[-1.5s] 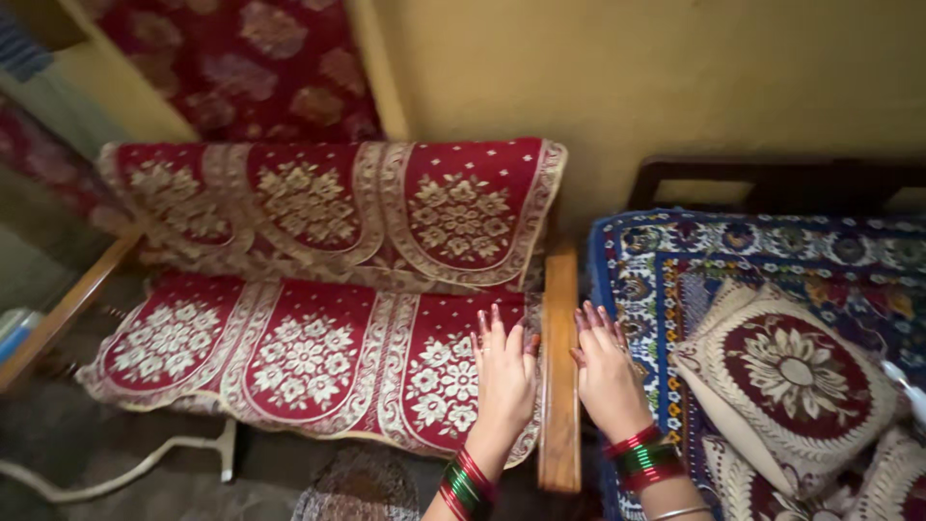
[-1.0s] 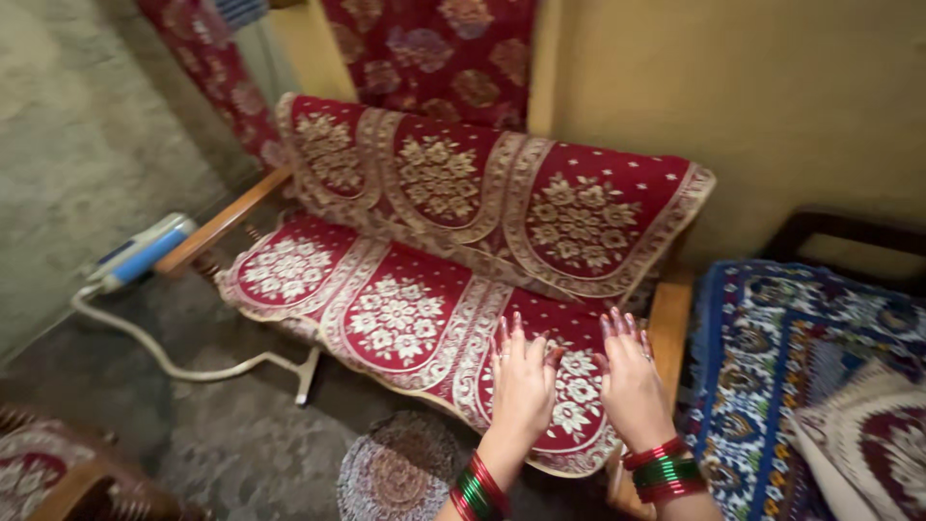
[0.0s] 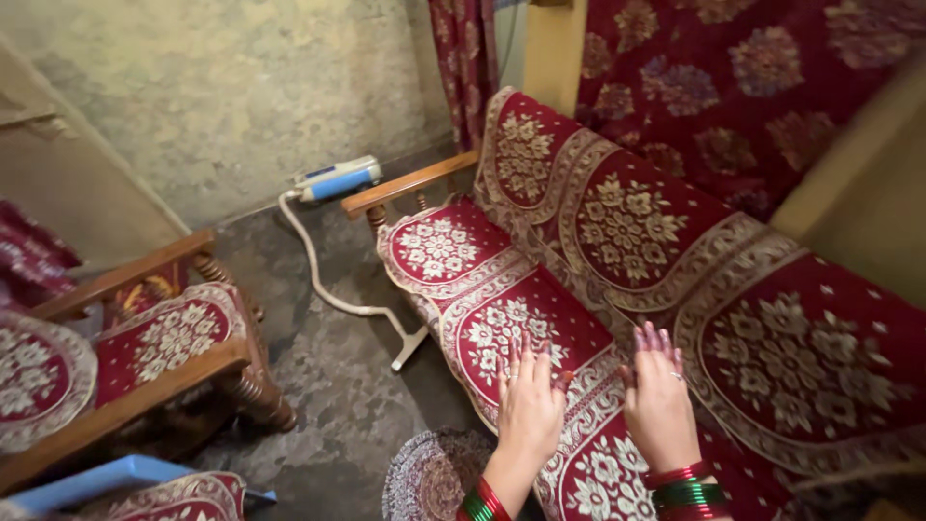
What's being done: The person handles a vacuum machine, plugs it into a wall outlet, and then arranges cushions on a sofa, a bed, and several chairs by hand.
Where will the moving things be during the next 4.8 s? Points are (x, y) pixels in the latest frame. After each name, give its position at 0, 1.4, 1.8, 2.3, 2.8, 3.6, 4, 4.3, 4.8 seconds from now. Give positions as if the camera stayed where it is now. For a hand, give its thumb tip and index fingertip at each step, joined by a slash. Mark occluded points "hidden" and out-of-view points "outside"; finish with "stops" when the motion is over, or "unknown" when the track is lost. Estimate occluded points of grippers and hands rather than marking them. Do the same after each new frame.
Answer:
left hand: (566, 372)/(542, 341) (379, 280)/(354, 265) (317, 287)/(294, 277) (291, 252)/(264, 244) (269, 241)/(240, 239) (183, 255)/(155, 256) (150, 277)/(120, 278) (133, 281)/(104, 288) (94, 266)/(70, 272)
right hand: (625, 365)/(637, 329) (463, 251)/(464, 223) (390, 246)/(390, 219) (359, 215)/(347, 189) (325, 201)/(315, 181) (253, 209)/(244, 188) (217, 229)/(207, 205) (192, 240)/(184, 212) (142, 224)/(132, 200)

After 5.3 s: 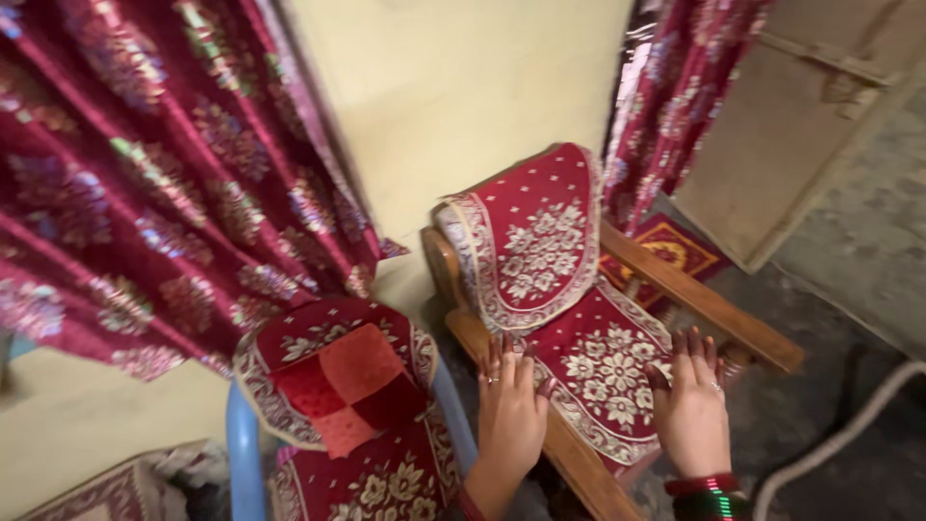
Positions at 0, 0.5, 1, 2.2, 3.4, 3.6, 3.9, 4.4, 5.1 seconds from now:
red and pink checkered cushion: (349, 392) (349, 392) (349, 392) (345, 394) (452, 374) (461, 394) (484, 434) outside outside
left hand: (546, 389)/(527, 355) (427, 383)/(403, 360) (359, 395)/(337, 364) (361, 370)/(350, 346) (371, 342)/(377, 323) (366, 357)/(378, 334) (356, 365)/(383, 339) (401, 383)/(437, 358) outside
right hand: (653, 372)/(679, 334) (511, 352)/(522, 314) (400, 386)/(410, 341) (390, 352)/(401, 318) (474, 347)/(501, 317) (519, 378)/(556, 352) (609, 461)/(604, 435) outside outside

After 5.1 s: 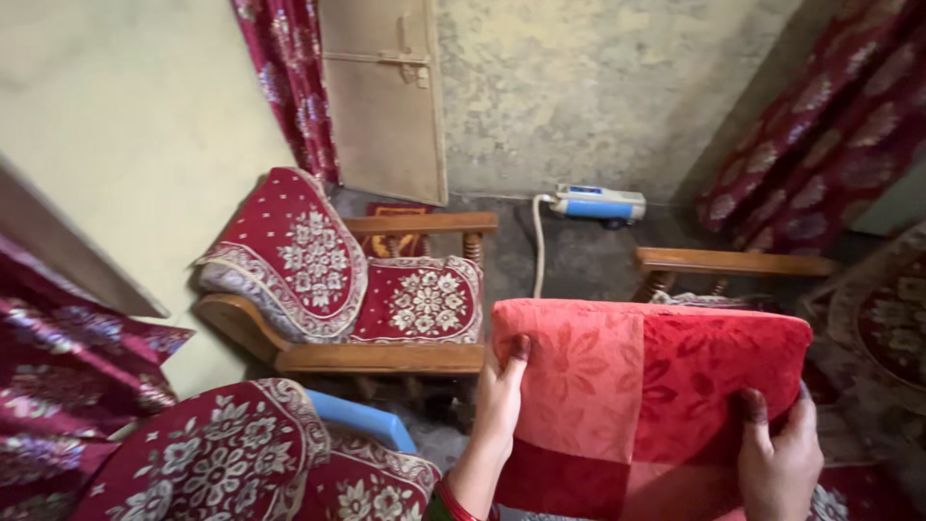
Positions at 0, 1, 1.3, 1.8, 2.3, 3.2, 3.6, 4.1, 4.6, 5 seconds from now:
red and pink checkered cushion: (642, 415) outside outside outside outside outside hidden hidden hidden hidden
left hand: (522, 339)/(517, 329) (848, 459)/(776, 397) (908, 451)/(846, 406) outside/(925, 388) outside outside unknown
right hand: (750, 394)/(786, 381) outside outside outside outside unknown

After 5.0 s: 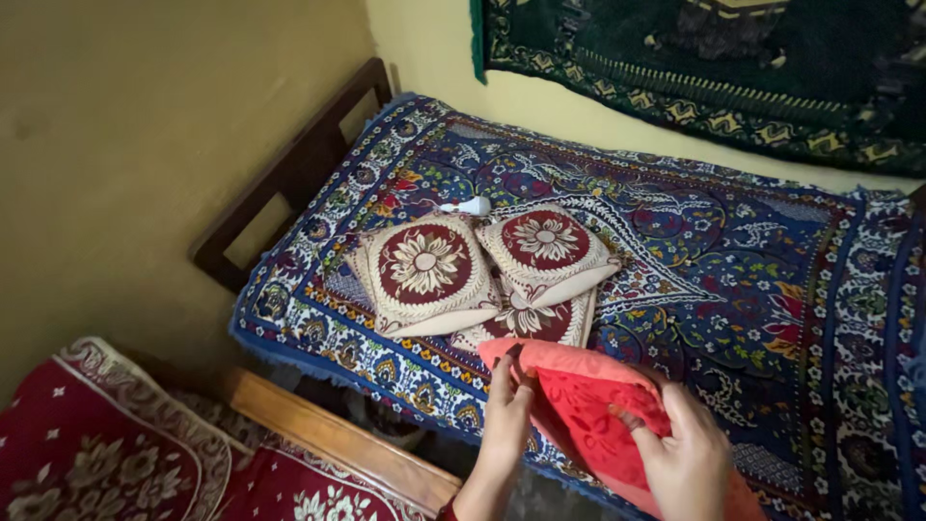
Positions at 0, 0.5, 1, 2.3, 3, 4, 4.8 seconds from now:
red and pink checkered cushion: (600, 420) (630, 357) (688, 287) (670, 247) (670, 247) hidden hidden
left hand: (527, 383)/(516, 352) (567, 350)/(556, 313) (658, 295)/(639, 267) (613, 243)/(573, 229) (517, 372)/(466, 357) outside outside
right hand: (620, 408)/(653, 386) (647, 335)/(657, 302) (698, 260)/(701, 233) (612, 229)/(611, 189) (528, 341)/(515, 294) (360, 462)/(326, 414) (211, 444)/(161, 420)

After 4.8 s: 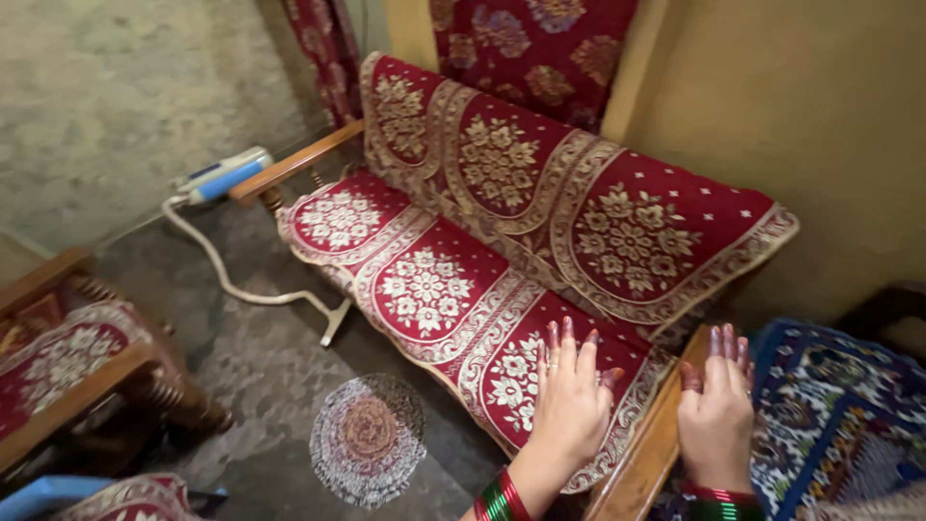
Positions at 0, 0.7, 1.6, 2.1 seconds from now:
left hand: (615, 373)/(589, 332) (478, 311)/(454, 288) (414, 313)/(403, 289) (423, 314)/(414, 289)
right hand: (689, 364)/(714, 331) (532, 289)/(554, 253) (477, 298)/(514, 263) (483, 300)/(524, 268)

